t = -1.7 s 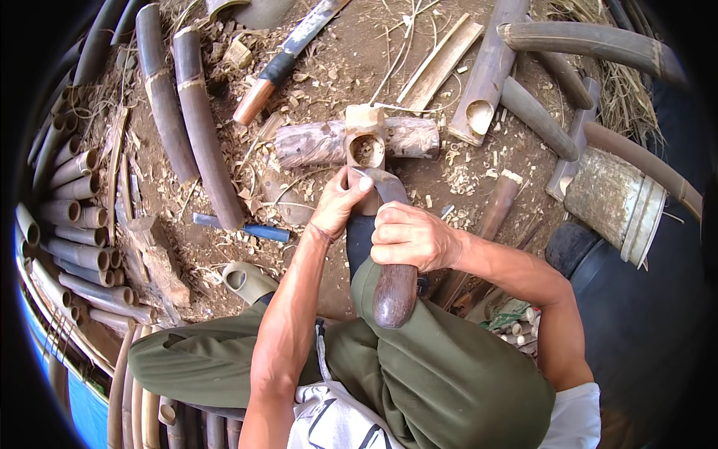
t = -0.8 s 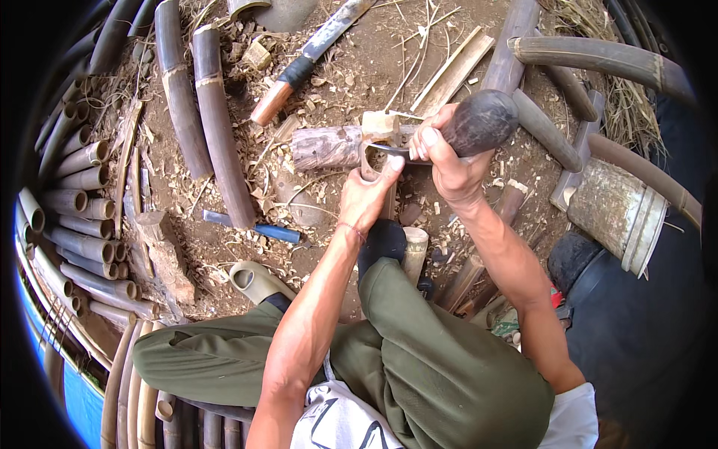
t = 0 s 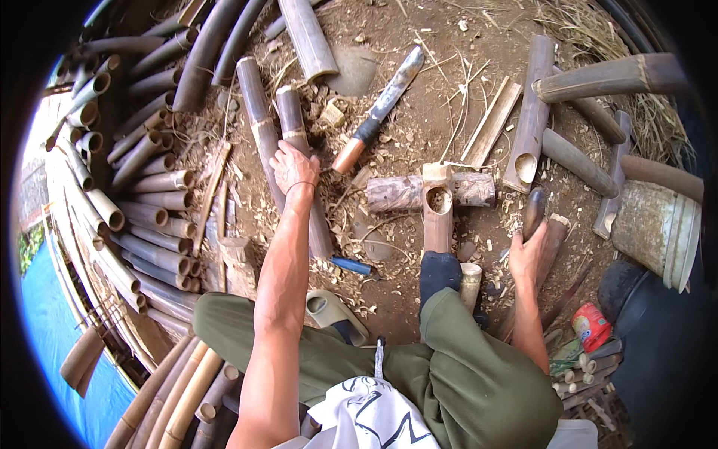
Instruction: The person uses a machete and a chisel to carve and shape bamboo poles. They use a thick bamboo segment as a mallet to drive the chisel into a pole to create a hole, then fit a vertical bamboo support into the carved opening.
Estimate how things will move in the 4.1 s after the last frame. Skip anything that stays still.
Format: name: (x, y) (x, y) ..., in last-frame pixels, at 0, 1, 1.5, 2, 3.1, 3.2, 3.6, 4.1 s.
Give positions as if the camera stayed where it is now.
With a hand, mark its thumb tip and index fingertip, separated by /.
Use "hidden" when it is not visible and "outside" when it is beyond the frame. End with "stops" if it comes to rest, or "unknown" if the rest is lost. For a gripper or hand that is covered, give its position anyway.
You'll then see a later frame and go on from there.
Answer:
curved carving knife with dark wooden handle: (534, 216) (511, 254) (511, 254) (511, 254) (511, 254) (511, 254) (511, 254) (508, 238)
short dark bamboo segment: (301, 168) (506, 274) (552, 324) (549, 319) (538, 317) (530, 304) (495, 267) (473, 262)
thick pale bamboo mallet: (470, 286) (470, 286) (470, 286) (534, 335) (608, 432) (586, 381) (475, 309) (467, 301)
left hand: (312, 162)/(284, 150) (507, 276)/(527, 242) (548, 331)/(604, 282) (538, 335)/(596, 293) (530, 336)/(580, 294) (526, 324)/(573, 279) (489, 293)/(515, 256) (475, 290)/(502, 250)

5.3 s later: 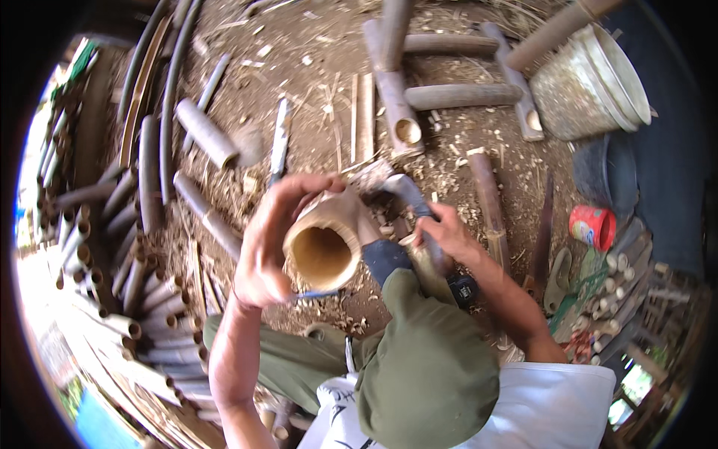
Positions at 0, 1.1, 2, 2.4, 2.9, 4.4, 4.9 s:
curved carving knife with dark wooden handle: (423, 219) hidden hidden (452, 215) stops
long bamboo pole with carved holes: (368, 230) (368, 230) (368, 230) (368, 230) (368, 230) (383, 253) (360, 221)
long plain bamboo pole: (494, 224) (494, 224) (494, 224) (494, 224) (494, 224) (351, 241) (338, 253)
short dark bamboo segment: (331, 230) (393, 202) (459, 188) (226, 201) (219, 185) stops
left hand: (288, 301)/(315, 172) (387, 217)/(359, 183) (449, 243)/(442, 168) (235, 204)/(204, 208) (330, 246)/(325, 243) (362, 287)/(368, 270) (374, 301)/(352, 281)
right hand: (415, 220)/(411, 218) (372, 251)/(377, 164) (645, 141)/(611, 77) (460, 313)/(468, 310) (422, 346)/(426, 330) (378, 274)/(370, 244) (374, 283)/(388, 267)

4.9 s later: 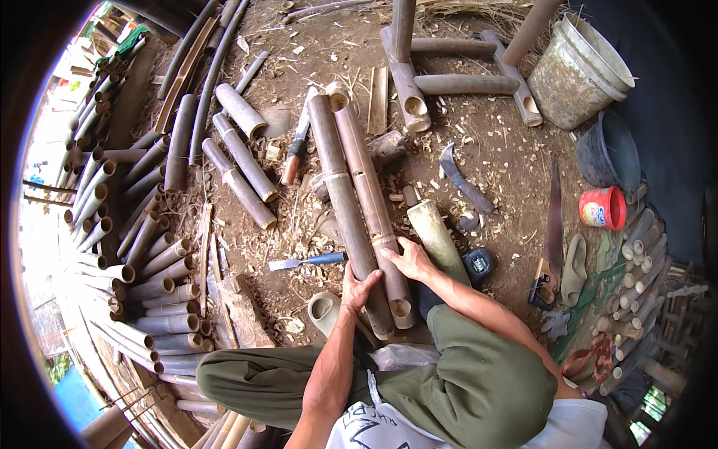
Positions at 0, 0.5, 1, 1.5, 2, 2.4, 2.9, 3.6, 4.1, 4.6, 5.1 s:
curved carving knife with dark wooden handle: (462, 182) (460, 182) (481, 199) (497, 237) (465, 277) (423, 303) (420, 302) (433, 268) (398, 238) (396, 235) (389, 178)
long plain bamboo pole: (347, 213) (347, 207) (350, 213) (354, 223) (353, 225) (355, 228) (356, 232) (356, 226) (350, 212) (350, 212) (346, 202)
left hand: (380, 271)/(359, 254) (393, 268)/(352, 251) (389, 267)/(353, 247) (393, 267)/(356, 248) (392, 267)/(356, 248) (393, 268)/(357, 252) (392, 268)/(355, 252) (393, 268)/(356, 251) (397, 275)/(357, 258) stops
right hand: (381, 252)/(397, 244) (457, 192)/(470, 177) (471, 198)/(477, 195) (485, 228)/(485, 226) (459, 281)/(457, 269) (421, 307)/(424, 300) (416, 305)/(422, 298) (429, 272)/(437, 265) (393, 244)/(403, 238) (395, 242)/(402, 236) (384, 186)/(394, 184)

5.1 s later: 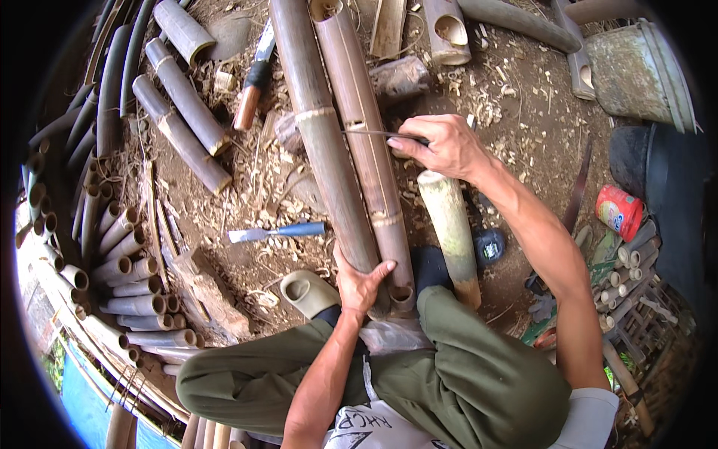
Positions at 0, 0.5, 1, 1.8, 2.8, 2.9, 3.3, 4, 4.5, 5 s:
curved carving knife with dark wooden handle: (404, 137) (387, 132) (382, 31) (369, 65) (405, 34) (396, 18) (529, 115) (530, 160) stops
long bamboo pole with carved holes: (366, 152) (366, 152) (366, 152) (366, 152) (366, 152) (366, 152) (366, 152) (438, 118) (551, 143) (560, 222)
long plain bamboo pole: (330, 157) (327, 157) (324, 145) (329, 148) (328, 138) (329, 135) (331, 141) (322, 164) (379, 166) (398, 182)
left hand: (395, 263)/(340, 234) (395, 265)/(340, 239) (395, 266)/(341, 239) (396, 266)/(343, 241) (396, 264)/(344, 240) (395, 263)/(344, 239) (396, 265)/(345, 238) (370, 244)/(355, 232) (418, 257)/(390, 251) (441, 256)/(416, 255)
right hand: (394, 147)/(406, 141) (384, 139)/(397, 131) (373, 41)/(382, 46) (353, 46)/(351, 70) (387, 24)/(382, 44) (384, 21)/(388, 40) (504, 138)/(536, 113) (424, 123)/(466, 66) (536, 168)/(573, 134) (523, 242)/(548, 229)

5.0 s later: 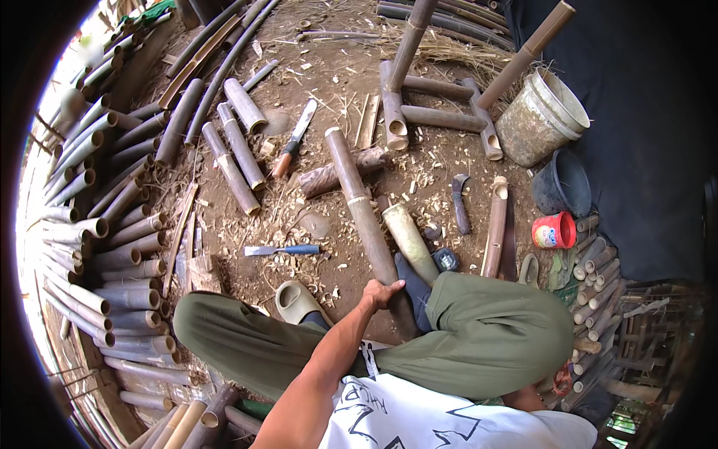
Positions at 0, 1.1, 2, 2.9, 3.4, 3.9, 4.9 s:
long plain bamboo pole: (370, 230) (358, 187) stops
short dark bamboo segment: (240, 146) (240, 146) (186, 130) (314, 78) (334, 73) (333, 74) (325, 101)
machete with orange and black handle: (296, 137) (320, 142) hidden (421, 121) (422, 113) (393, 147) (293, 135)
left hand: (405, 283)/(386, 294) (324, 161)/(312, 174) (152, 103)/(144, 92) (301, 106)/(270, 91) (312, 100)/(285, 83) (327, 100)/(290, 83) (311, 138)/(306, 141)
right hand: (473, 272)/(490, 255) (326, 149)/(324, 162) (582, 252)/(590, 255) (447, 151)/(442, 145) (439, 141)/(432, 140) (404, 145)/(409, 142) (396, 228)/(414, 209)

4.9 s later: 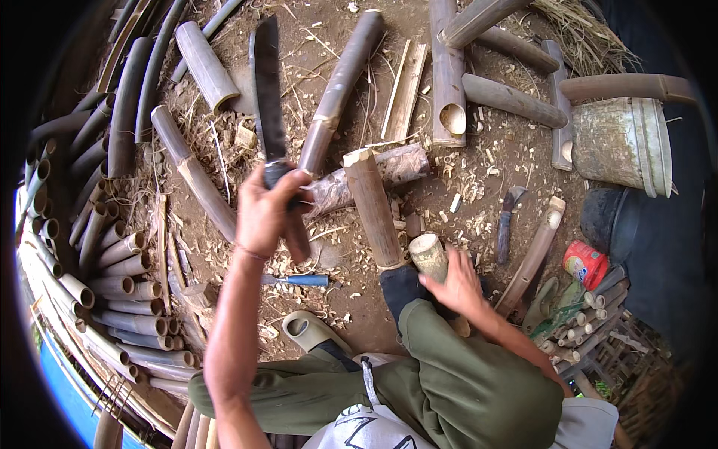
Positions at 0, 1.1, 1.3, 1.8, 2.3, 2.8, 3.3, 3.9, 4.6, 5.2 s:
thick pale bamboo mallet: (435, 273) (513, 175) (510, 151) (419, 123) (498, 89) (424, 123) (511, 126) (491, 142) (421, 219) (428, 206)
machete with orange and black handle: (275, 140) (298, 187) (298, 189) (298, 188) (293, 192) (297, 190) (281, 219) (308, 241) (307, 231) (307, 227)
left hand: (303, 173)/(296, 169) (282, 200)/(255, 203) (281, 201)/(256, 203) (279, 201)/(258, 202) (282, 204)/(258, 214) (285, 205)/(260, 208) (284, 225)/(263, 221) (283, 261)/(275, 254) (278, 249)/(272, 244) (275, 247)/(270, 242)
right hand: (423, 276)/(450, 242) (525, 250)/(512, 186) (515, 231)/(509, 148) (442, 180)/(447, 99) (478, 137)/(505, 61) (439, 210)/(448, 136) (497, 196)/(503, 134) (486, 214)/(493, 146) (445, 217)/(416, 198) (450, 225)/(423, 210)

